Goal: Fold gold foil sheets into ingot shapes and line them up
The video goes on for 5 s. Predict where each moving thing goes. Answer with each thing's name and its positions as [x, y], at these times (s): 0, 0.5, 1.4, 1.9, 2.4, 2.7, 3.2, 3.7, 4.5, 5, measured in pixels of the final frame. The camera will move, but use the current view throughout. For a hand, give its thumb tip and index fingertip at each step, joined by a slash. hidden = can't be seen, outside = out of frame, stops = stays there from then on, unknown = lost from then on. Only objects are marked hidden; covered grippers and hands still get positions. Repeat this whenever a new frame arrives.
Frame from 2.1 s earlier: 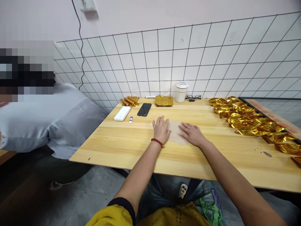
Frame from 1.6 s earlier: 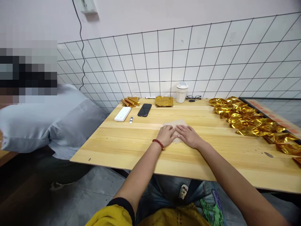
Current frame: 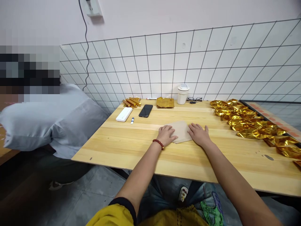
right hand: [188, 129]/[187, 125] [177, 138]/[175, 129] [176, 138]/[175, 129] [183, 133]/[186, 125] [175, 141]/[175, 129] [179, 136]/[180, 127] [178, 137]/[178, 127] [182, 133]/[183, 127] [180, 134]/[181, 127] [184, 131]/[187, 125]

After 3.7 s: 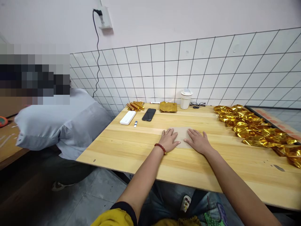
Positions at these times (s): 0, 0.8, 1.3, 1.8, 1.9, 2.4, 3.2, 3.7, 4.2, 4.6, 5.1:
left hand: [180, 143]/[179, 135] [182, 140]/[179, 135] [182, 143]/[183, 137] [181, 143]/[182, 136] [181, 143]/[182, 135] [182, 142]/[178, 134] [181, 142]/[178, 134] [181, 142]/[178, 135] [181, 142]/[178, 135] [181, 142]/[178, 135] [177, 137]/[177, 131]
right hand: [185, 138]/[186, 132] [183, 139]/[184, 132] [187, 136]/[191, 130] [178, 144]/[179, 134] [178, 143]/[179, 133] [183, 139]/[185, 130] [191, 133]/[191, 128] [180, 140]/[180, 132] [191, 136]/[190, 129] [182, 141]/[181, 134] [191, 137]/[190, 130]

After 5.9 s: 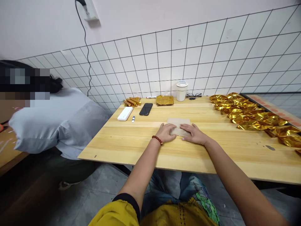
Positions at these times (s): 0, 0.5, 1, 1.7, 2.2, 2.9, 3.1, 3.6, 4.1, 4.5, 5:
left hand: [176, 136]/[177, 128] [175, 131]/[175, 128] [176, 132]/[174, 132] [174, 132]/[174, 130] [174, 129]/[174, 131] [173, 128]/[174, 121] [173, 130]/[173, 120] [172, 129]/[170, 117] stops
right hand: [181, 139]/[178, 127] [183, 135]/[182, 124] [185, 131]/[184, 130] [186, 132]/[185, 129] [186, 129]/[186, 130] [185, 129]/[185, 122] [187, 129]/[186, 121] [188, 128]/[187, 122] [188, 129]/[188, 121] stops

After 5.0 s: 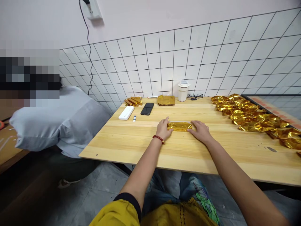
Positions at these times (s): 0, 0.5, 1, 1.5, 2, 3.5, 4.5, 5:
gold foil sheet with beige paper backing: [180, 127] [180, 127] [181, 127] [180, 127] [181, 127] [181, 127] [180, 122] [180, 120]
left hand: [172, 129]/[170, 117] [179, 135]/[182, 132] [171, 128]/[173, 125] [171, 129]/[172, 122] [170, 129]/[173, 126] [173, 130]/[171, 123] [173, 127]/[163, 112] [175, 127]/[172, 120]
right hand: [188, 129]/[190, 122] [189, 128]/[189, 123] [191, 128]/[189, 123] [190, 128]/[188, 124] [191, 129]/[190, 126] [188, 129]/[190, 124] [187, 127]/[188, 118] [187, 125]/[184, 123]

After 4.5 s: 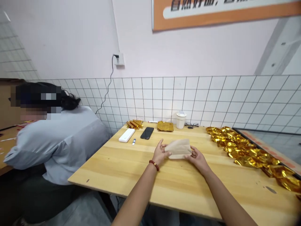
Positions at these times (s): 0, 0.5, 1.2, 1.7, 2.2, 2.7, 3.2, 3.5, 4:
gold foil sheet with beige paper backing: [179, 149] [179, 147] [179, 147] [173, 143] [171, 144] stops
left hand: [172, 153]/[163, 137] [174, 153]/[172, 146] [171, 147]/[170, 146] [165, 143]/[165, 144] [169, 144]/[169, 142] [161, 140]/[162, 140] [164, 141]/[164, 140] [165, 142]/[165, 140] [160, 139]/[162, 139]
right hand: [185, 155]/[186, 146] [185, 153]/[183, 150] [181, 151]/[180, 152] [176, 147]/[177, 146] [175, 147]/[175, 148] [176, 146]/[176, 150] [176, 146]/[176, 151] [175, 146]/[174, 149] [174, 146]/[176, 152]

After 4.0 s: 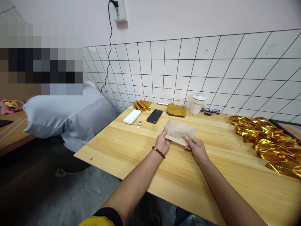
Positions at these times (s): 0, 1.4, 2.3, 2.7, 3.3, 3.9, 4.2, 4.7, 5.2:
left hand: [167, 126]/[170, 126] [167, 126]/[170, 127] [168, 128]/[170, 127] [177, 133]/[175, 130] [166, 126]/[168, 126] [180, 134]/[177, 130] [168, 126]/[169, 126] [162, 125]/[166, 125] [181, 136]/[180, 134]
right hand: [185, 137]/[186, 144] [184, 139]/[186, 144] [183, 140]/[182, 141] [183, 140]/[183, 142] [181, 142]/[184, 148] [180, 143]/[181, 145] [180, 144]/[179, 143] [183, 139]/[183, 145] [182, 140]/[183, 144]

